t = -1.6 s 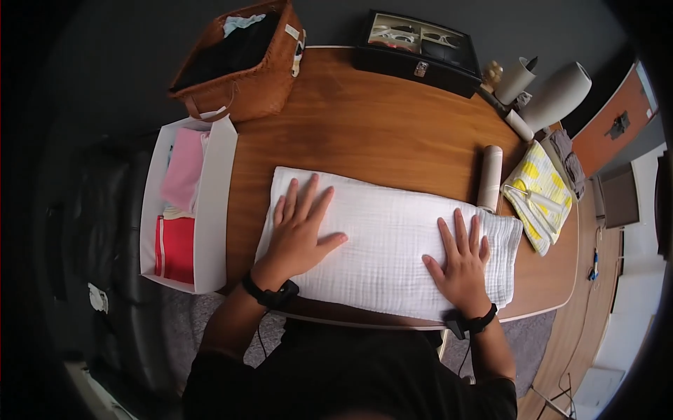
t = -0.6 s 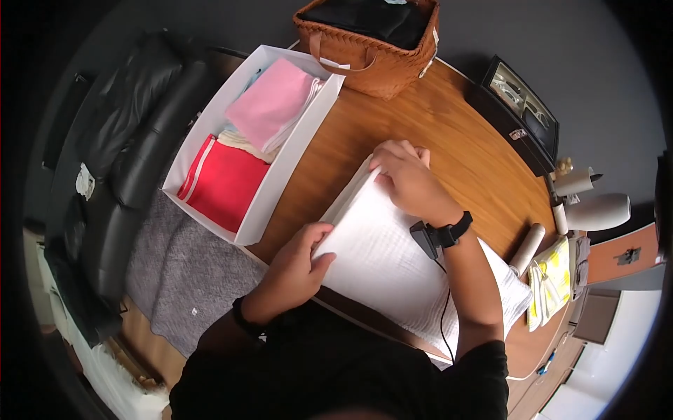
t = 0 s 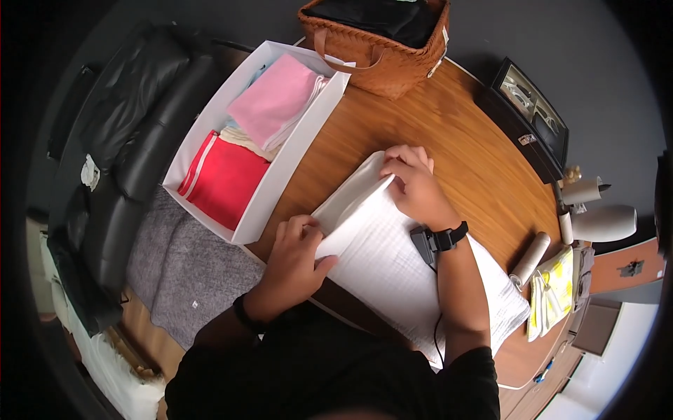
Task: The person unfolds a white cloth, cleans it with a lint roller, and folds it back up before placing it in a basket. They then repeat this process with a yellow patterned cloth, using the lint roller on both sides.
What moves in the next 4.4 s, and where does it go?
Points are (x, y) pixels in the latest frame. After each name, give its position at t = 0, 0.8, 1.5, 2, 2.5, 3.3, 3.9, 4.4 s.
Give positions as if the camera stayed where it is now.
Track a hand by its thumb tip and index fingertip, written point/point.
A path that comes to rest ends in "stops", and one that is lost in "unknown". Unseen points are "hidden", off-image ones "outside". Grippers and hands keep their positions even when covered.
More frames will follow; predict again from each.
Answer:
white muslin cloth: (404, 262) (406, 257) (439, 226) (627, 173) (516, 210) (435, 228) (427, 244) (430, 254)
left hand: (331, 256)/(319, 232) (321, 238)/(308, 227) (336, 176)/(322, 164) unknown
right hand: (398, 183)/(385, 178) (389, 168)/(388, 156) (544, 131)/(562, 110) unknown

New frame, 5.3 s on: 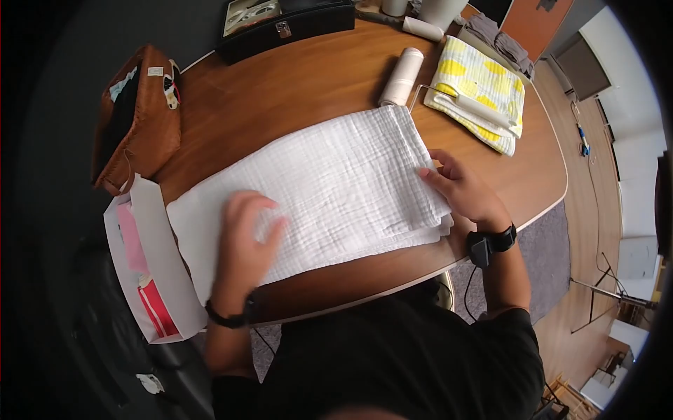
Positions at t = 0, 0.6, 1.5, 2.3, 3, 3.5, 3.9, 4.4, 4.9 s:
white muslin cloth: (321, 194) (331, 209) (340, 209) (311, 213) (275, 218) (271, 226) (299, 213) (306, 206) (306, 206)
left hand: (277, 221)/(268, 207) (427, 229)/(430, 205) (419, 243)/(420, 235) (394, 251)/(389, 255) (350, 268)/(349, 250) (186, 211)/(166, 206) (184, 208)/(175, 209) (189, 218)/(171, 213) (310, 214)/(284, 172)
right hand: (420, 169)/(418, 164) (436, 181)/(434, 181) (438, 173)/(439, 162) (443, 213)/(454, 187) (437, 222)/(447, 214) (426, 239)/(424, 223) (427, 241)/(437, 222) (450, 194)/(457, 183) (401, 116)/(410, 124)

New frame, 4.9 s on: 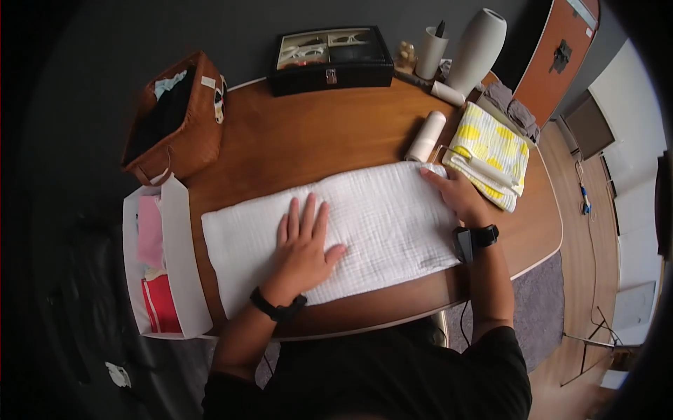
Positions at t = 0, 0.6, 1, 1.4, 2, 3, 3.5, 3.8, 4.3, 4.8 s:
white muslin cloth: (342, 233) (335, 241) (336, 242) (336, 243) (328, 242) (318, 229) stops
left hand: (337, 244)/(320, 203) (331, 266)/(316, 223) stops
right hand: (424, 171)/(430, 178) (432, 196)/(442, 173) (434, 179)/(441, 156) (440, 187)/(432, 165) (453, 179)/(458, 160) (388, 209)/(406, 173) (401, 196)/(422, 163) (403, 188)/(422, 157) (331, 198)/(333, 166) (346, 171)/(350, 146)

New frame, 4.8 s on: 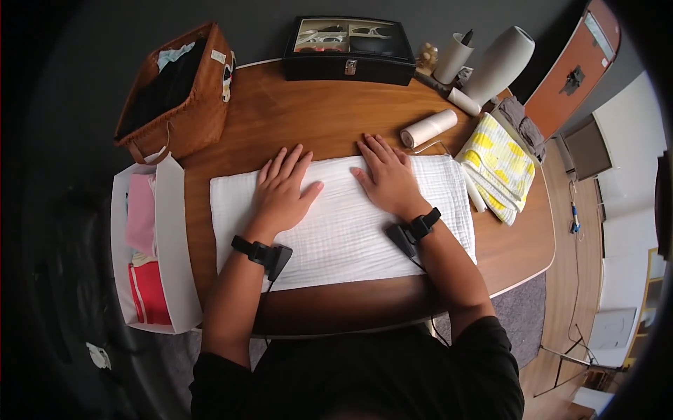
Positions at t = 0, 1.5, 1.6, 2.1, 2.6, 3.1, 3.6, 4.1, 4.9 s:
lint roller with long handle: (429, 129) (354, 124) (354, 167) (368, 163) (334, 184) (402, 175) (262, 197) (292, 237) (255, 226)
left hand: (317, 184)/(306, 154) (302, 168)/(292, 160) (298, 162)/(289, 155) (296, 145)/(291, 133) (296, 171)/(294, 165) (252, 164)/(258, 164) (205, 161)/(214, 163) (225, 163)/(231, 165) (246, 163)/(251, 167)
right hand: (359, 169)/(365, 143) (465, 105)/(460, 103) (440, 113)/(434, 112) (437, 89)/(424, 84) (403, 114)/(398, 143) (479, 137)/(478, 160) (333, 157)/(342, 182) (360, 191)/(376, 217) (304, 171)/(327, 196)

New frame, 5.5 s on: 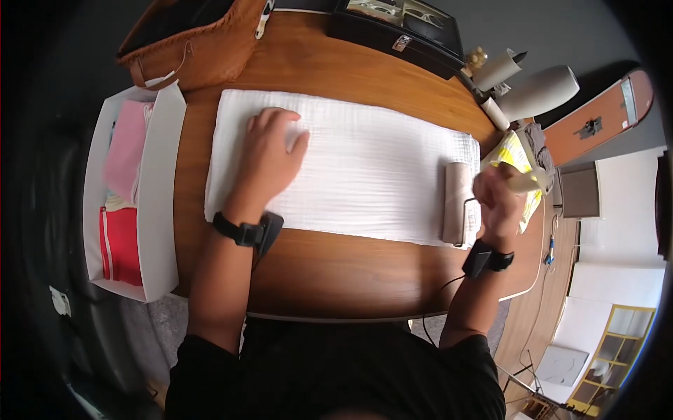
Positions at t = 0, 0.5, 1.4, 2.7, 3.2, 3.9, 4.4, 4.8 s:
lint roller with long handle: (456, 203) (425, 194) (443, 190) (446, 147) (462, 155) (474, 161) (431, 144) (463, 157)
left hand: (304, 135)/(297, 119) (354, 179)/(353, 141) (360, 183)/(354, 139) (361, 183)/(356, 140) unknown
right hand: (487, 171)/(495, 190) (440, 159)/(452, 187) (480, 156)/(491, 180) (504, 123)/(503, 152) (509, 109)/(511, 134) (519, 118)/(520, 140) (500, 111)/(498, 138) (518, 117)/(517, 138)

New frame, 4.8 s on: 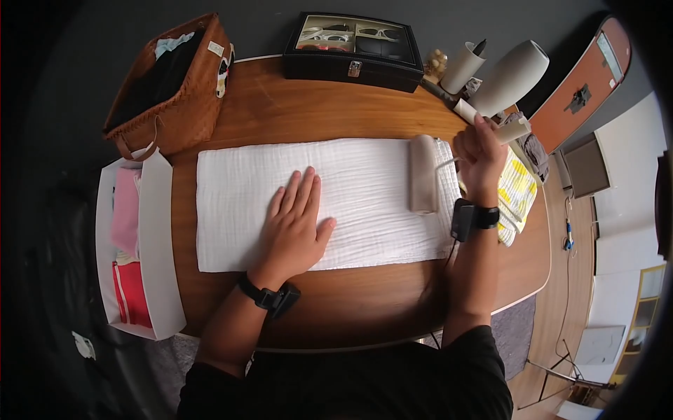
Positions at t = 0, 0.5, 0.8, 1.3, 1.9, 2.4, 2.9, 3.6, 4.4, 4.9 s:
lint roller with long handle: (424, 174) (296, 150) (289, 169) (240, 157) (320, 200) (215, 142) (321, 229) (219, 239) (355, 235) (359, 229)
left hand: (329, 220)/(314, 177) (343, 203)/(323, 148) (360, 170)/(348, 151) (259, 157)/(253, 162) (368, 210)/(358, 221) (234, 138)/(233, 152) (300, 196)/(291, 230) (202, 206)/(205, 229) (361, 201)/(345, 230) (350, 196)/(341, 224)
right hand: (475, 116)/(480, 139) (375, 133)/(377, 159) (376, 157)/(364, 145) (364, 157)/(355, 147) (363, 160)/(355, 151) (361, 153)/(356, 144) (364, 151)/(358, 141) (363, 153)/(355, 145) (363, 153)/(356, 143) (373, 143)/(368, 132)

